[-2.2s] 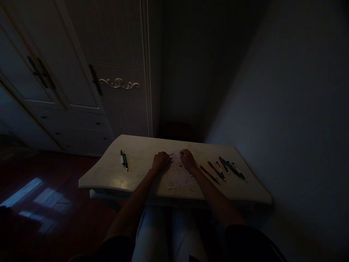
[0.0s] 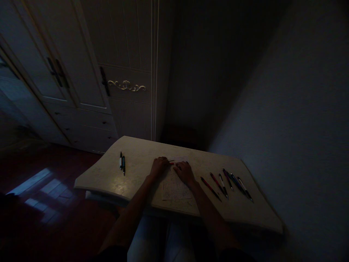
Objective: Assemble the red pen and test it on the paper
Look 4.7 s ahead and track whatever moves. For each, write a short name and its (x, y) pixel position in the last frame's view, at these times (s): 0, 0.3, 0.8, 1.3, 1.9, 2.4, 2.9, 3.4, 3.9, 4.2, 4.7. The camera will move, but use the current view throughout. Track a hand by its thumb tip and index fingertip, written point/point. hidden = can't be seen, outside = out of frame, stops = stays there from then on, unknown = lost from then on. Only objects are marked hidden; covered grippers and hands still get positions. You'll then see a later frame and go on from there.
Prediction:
red pen barrel: (171, 164) (169, 162) (165, 162) (166, 162) hidden hidden hidden hidden hidden hidden (158, 161)
thin ink refill: (171, 161) hidden hidden hidden (169, 163) (170, 163) (171, 164) (172, 165) (179, 161) (175, 163) (177, 158)
left hand: (168, 163)/(169, 164) (167, 164)/(168, 164) (165, 165)/(166, 161) (164, 164)/(164, 164) (164, 163)/(165, 164) (164, 164)/(168, 161) (166, 164)/(170, 162) (166, 163)/(168, 160) (166, 166)/(168, 161) (167, 165)/(168, 159) (173, 153)/(172, 152)
right hand: (174, 167)/(175, 166) (176, 166)/(176, 168) (180, 165)/(178, 167) (175, 168)/(174, 167) (177, 165)/(175, 166) (179, 165)/(178, 166) (172, 166)/(170, 166) (176, 165)/(175, 165) (182, 162)/(182, 163) (178, 163)/(178, 163) (178, 159)/(178, 159)

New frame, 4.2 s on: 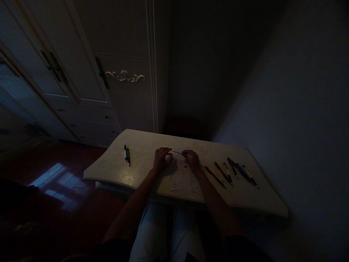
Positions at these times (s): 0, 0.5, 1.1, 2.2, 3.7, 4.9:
thin ink refill: (178, 153) (180, 149) (179, 143) (180, 148) (179, 145) (176, 143)
left hand: (171, 155)/(172, 150) (176, 144)/(175, 143) (179, 147)/(179, 149) (179, 150)/(179, 152) (177, 143)/(175, 142) (183, 148)/(183, 148)

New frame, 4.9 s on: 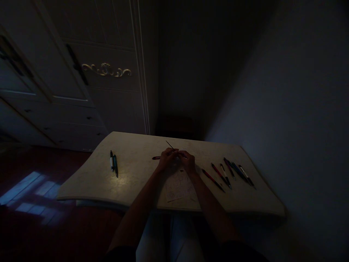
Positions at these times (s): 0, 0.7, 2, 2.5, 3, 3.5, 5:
thin ink refill: (171, 146) (175, 149) (178, 149) (171, 151) (172, 153) (174, 153) (176, 153)
left hand: (178, 152)/(178, 151) (174, 155)/(177, 153) (173, 152)/(171, 151) (165, 154)/(164, 153) (164, 155)/(164, 154) (165, 155)/(165, 154) (168, 158)/(165, 149)
right hand: (177, 154)/(177, 153) (180, 153)/(179, 150) (198, 145)/(194, 147) (184, 158)/(183, 158) (187, 153)/(185, 153) (184, 154)/(184, 153) (182, 154)/(185, 150)

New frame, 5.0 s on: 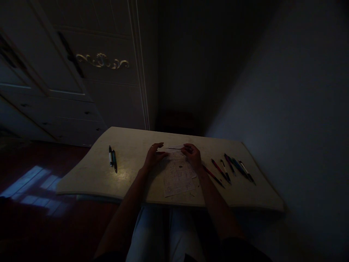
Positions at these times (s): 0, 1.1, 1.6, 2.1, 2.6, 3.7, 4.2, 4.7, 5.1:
left hand: (167, 154)/(164, 145) (165, 150)/(163, 148) (165, 149)/(162, 147) (167, 150)/(165, 148) (167, 151)/(165, 148) (166, 148)/(163, 148) (170, 152)/(167, 151) (168, 149)/(166, 147) (165, 148)/(162, 146)
right hand: (182, 150)/(184, 146) (188, 147)/(191, 143) (187, 148)/(190, 143) (183, 150)/(186, 145) (183, 150)/(185, 145) (181, 150)/(183, 146) (179, 150)/(182, 147) (179, 150)/(182, 146) (187, 146)/(191, 141)

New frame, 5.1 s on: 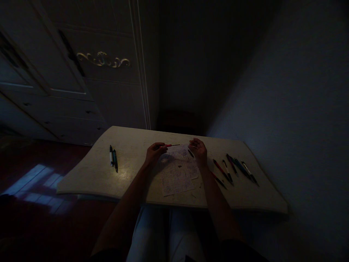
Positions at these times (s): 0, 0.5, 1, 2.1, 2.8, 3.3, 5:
dark pen grip section: (191, 154) (190, 152) (192, 144) (186, 146) (178, 150) (178, 150) (181, 149)
right hand: (189, 146)/(193, 140) (190, 153)/(189, 152) (193, 144)/(194, 140) (187, 148)/(189, 145) (179, 152)/(182, 149) stops

